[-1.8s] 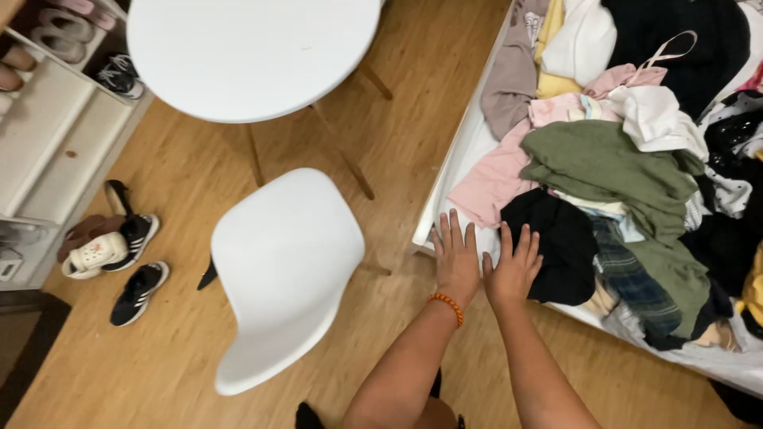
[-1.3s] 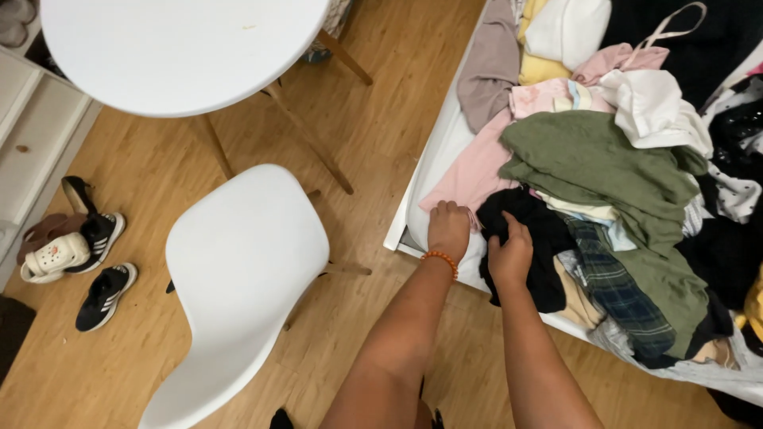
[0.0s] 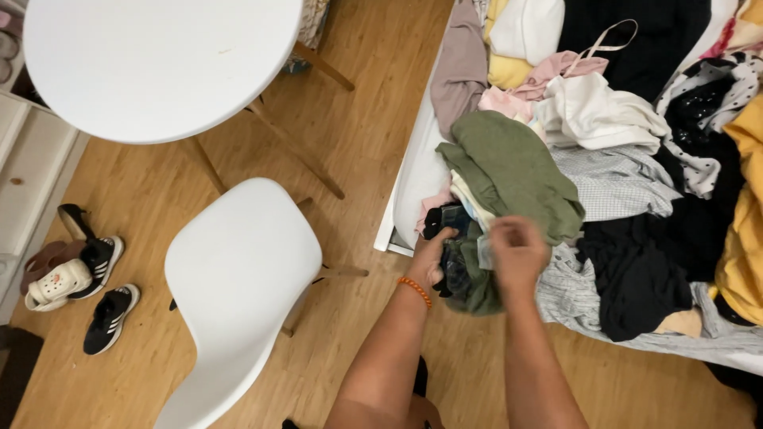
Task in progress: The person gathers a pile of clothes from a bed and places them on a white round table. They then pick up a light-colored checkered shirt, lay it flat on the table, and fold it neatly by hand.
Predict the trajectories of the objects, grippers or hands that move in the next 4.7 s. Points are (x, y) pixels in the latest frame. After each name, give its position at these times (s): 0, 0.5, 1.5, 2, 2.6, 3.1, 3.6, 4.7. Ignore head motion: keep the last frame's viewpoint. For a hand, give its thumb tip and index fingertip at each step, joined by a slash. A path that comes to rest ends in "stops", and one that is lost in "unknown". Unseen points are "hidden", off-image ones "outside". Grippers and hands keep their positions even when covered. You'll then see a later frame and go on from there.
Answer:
bundle of clothes with olive green top: (501, 203) (487, 220) (504, 199) (535, 246) (449, 213) (98, 316) outside outside
light checkered shirt: (616, 184) (616, 184) (616, 184) (661, 220) outside outside outside outside
pale pink garment: (434, 209) (430, 220) (444, 171) (462, 186) (262, 308) outside outside outside
left hand: (456, 229)/(450, 227) (460, 238)/(460, 233) (483, 211)/(466, 207) (512, 276)/(499, 258) (394, 266)/(396, 236) (41, 371)/(60, 304) outside outside
right hand: (489, 231)/(500, 222) (513, 227)/(519, 215) (537, 183)/(601, 167) (580, 264)/(635, 299) (497, 260)/(498, 228) (5, 428)/(84, 306) outside outside

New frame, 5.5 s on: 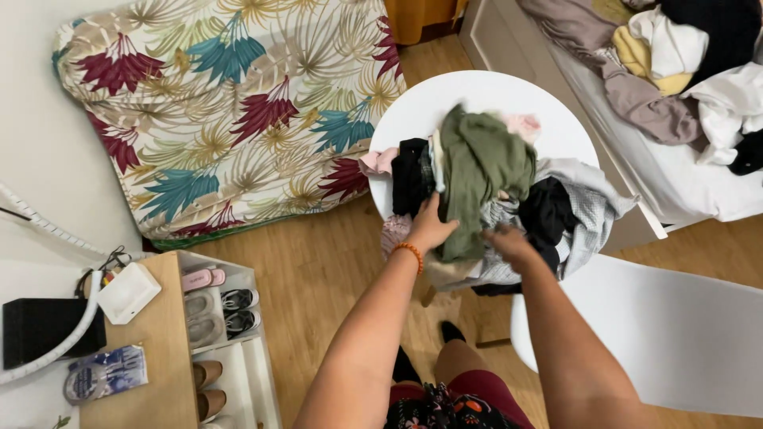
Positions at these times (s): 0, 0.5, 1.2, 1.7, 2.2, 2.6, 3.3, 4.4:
bundle of clothes with olive green top: (477, 191) (470, 172) (421, 166) (403, 157) (417, 160) (427, 160) (429, 152) (433, 136)
light checkered shirt: (587, 203) (574, 186) (503, 151) (501, 165) (515, 163) (523, 156) (527, 167) (529, 156)
pale pink garment: (396, 235) (392, 232) (360, 221) (367, 235) (372, 217) (374, 221) (379, 216) (379, 216)
left hand: (458, 222)/(435, 193) (466, 208)/(407, 182) (400, 167)/(377, 156) (409, 213)/(396, 185) (423, 221)/(410, 193) (430, 198)/(416, 184) (441, 206)/(450, 165) (445, 198)/(447, 185)
right hand: (481, 232)/(497, 226) (538, 214)/(571, 193) (478, 172)/(472, 174) (454, 217)/(484, 205) (462, 230)/(486, 208) (499, 206)/(506, 186) (462, 260)/(462, 220) (529, 195)/(522, 174)

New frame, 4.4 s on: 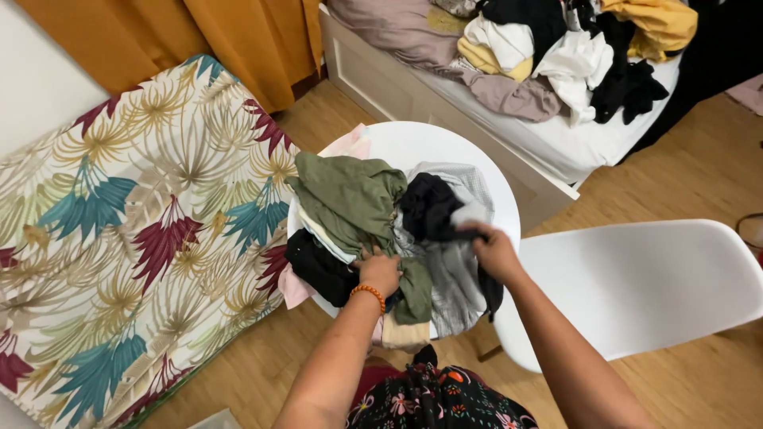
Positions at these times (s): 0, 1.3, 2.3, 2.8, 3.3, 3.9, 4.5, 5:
bundle of clothes with olive green top: (364, 226) (312, 227) (339, 240) stops
light checkered shirt: (459, 209) (418, 223) (435, 235) (436, 241) (433, 244) (428, 254) (432, 230) (426, 232)
left hand: (401, 275)/(396, 259) (373, 232)/(381, 208) (410, 239)/(400, 210) (421, 241)/(410, 222) (417, 249)/(404, 225) (427, 258)/(422, 265) (391, 216)/(395, 215) (364, 190)/(349, 180)
right hand: (478, 245)/(462, 229) (426, 276)/(433, 247) (423, 262)/(421, 258) (420, 264)/(419, 258) (425, 267)/(419, 277) (459, 237)/(445, 234) (457, 255)/(454, 252) (464, 244)/(470, 240)

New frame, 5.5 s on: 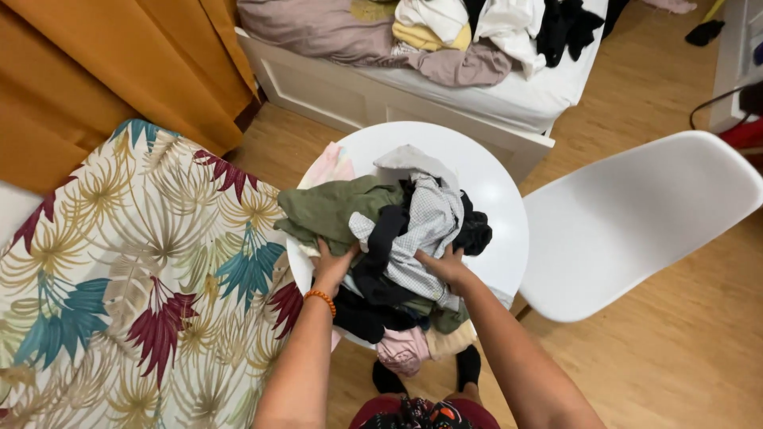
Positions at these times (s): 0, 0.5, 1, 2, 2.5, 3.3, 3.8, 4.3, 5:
bundle of clothes with olive green top: (370, 244) (395, 220) (535, 192) (586, 219) (583, 220) (572, 227) stops
light checkered shirt: (426, 226) (440, 222) (555, 201) (608, 205) (614, 202) (659, 192) (587, 206) (427, 223) (395, 211)
pale pink garment: (402, 349) (402, 349) (402, 349) (402, 349) (402, 349) (402, 349) (402, 349) (402, 349) (329, 290)
left hand: (360, 242)/(316, 235) (378, 220)/(375, 215) (516, 191)/(500, 179) (586, 229)/(571, 214) (611, 218)/(604, 202) (643, 185)/(630, 178) (576, 189)/(577, 188) (408, 210)/(413, 208) (379, 293)/(356, 269)
right hand: (416, 252)/(452, 243) (425, 254)/(425, 238) (553, 234)/(559, 217) (612, 242)/(618, 225) (599, 244)/(598, 231) (722, 182)/(704, 166) (622, 199)/(592, 192) (441, 242)/(435, 231) (423, 287)/(408, 253)

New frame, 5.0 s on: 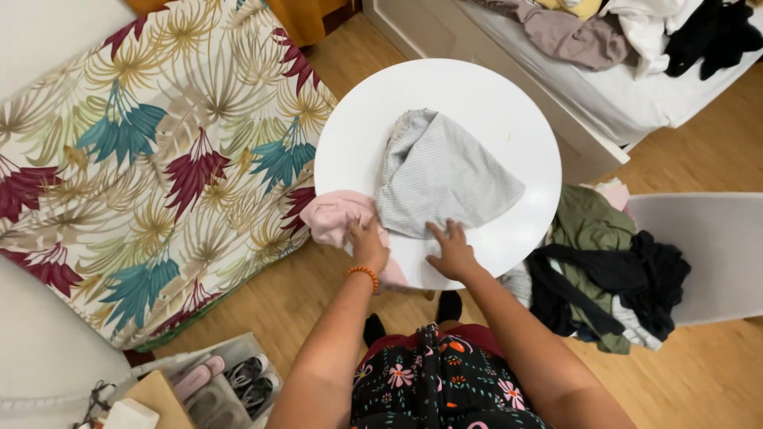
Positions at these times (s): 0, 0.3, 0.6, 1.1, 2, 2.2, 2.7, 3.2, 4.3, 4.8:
pale pink garment: (342, 224) (350, 228) (445, 171) (548, 250) (631, 266) (619, 260) stops
left hand: (387, 246)/(375, 215) (375, 198)/(362, 187) (464, 166)/(453, 151) (579, 238)/(590, 233) (661, 296)/(661, 260) (674, 315)/(679, 276) (737, 296)/(748, 257) outside outside outside
right hand: (429, 260)/(431, 222) (420, 242)/(417, 215) (445, 200)/(439, 181) (555, 248)/(576, 229) (664, 304)/(692, 271) (664, 312)/(683, 286) (741, 302)/(757, 273) outside outside outside

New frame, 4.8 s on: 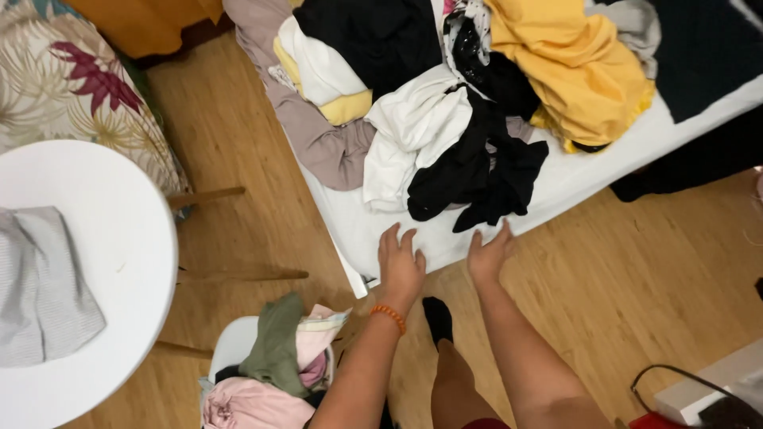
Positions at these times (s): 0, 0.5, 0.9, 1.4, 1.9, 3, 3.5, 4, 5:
bunch of black and white clothes: (459, 149) (449, 162) (413, 159) (413, 173) (427, 180) (377, 212) (372, 207) (361, 179) (341, 218)
black shirt with small logo: (372, 38) (372, 38) (372, 38) (372, 38) (372, 38) (372, 38) (372, 38) (364, 25) (345, 144)
left hand: (418, 252)/(412, 230) (447, 181)/(445, 175) (459, 157)/(414, 118) (423, 170)/(446, 132) (423, 199)/(424, 166) (336, 214)/(334, 202) (339, 184)/(327, 177) (342, 144)/(327, 135) (341, 200)/(333, 196)
right hand: (472, 233)/(502, 217) (475, 177)/(477, 169) (438, 138)/(423, 126) (469, 112)/(491, 73) (458, 187)/(457, 186) (435, 130)/(427, 132) (414, 138)/(414, 135) (377, 102)/(375, 84) (350, 192)/(343, 185)

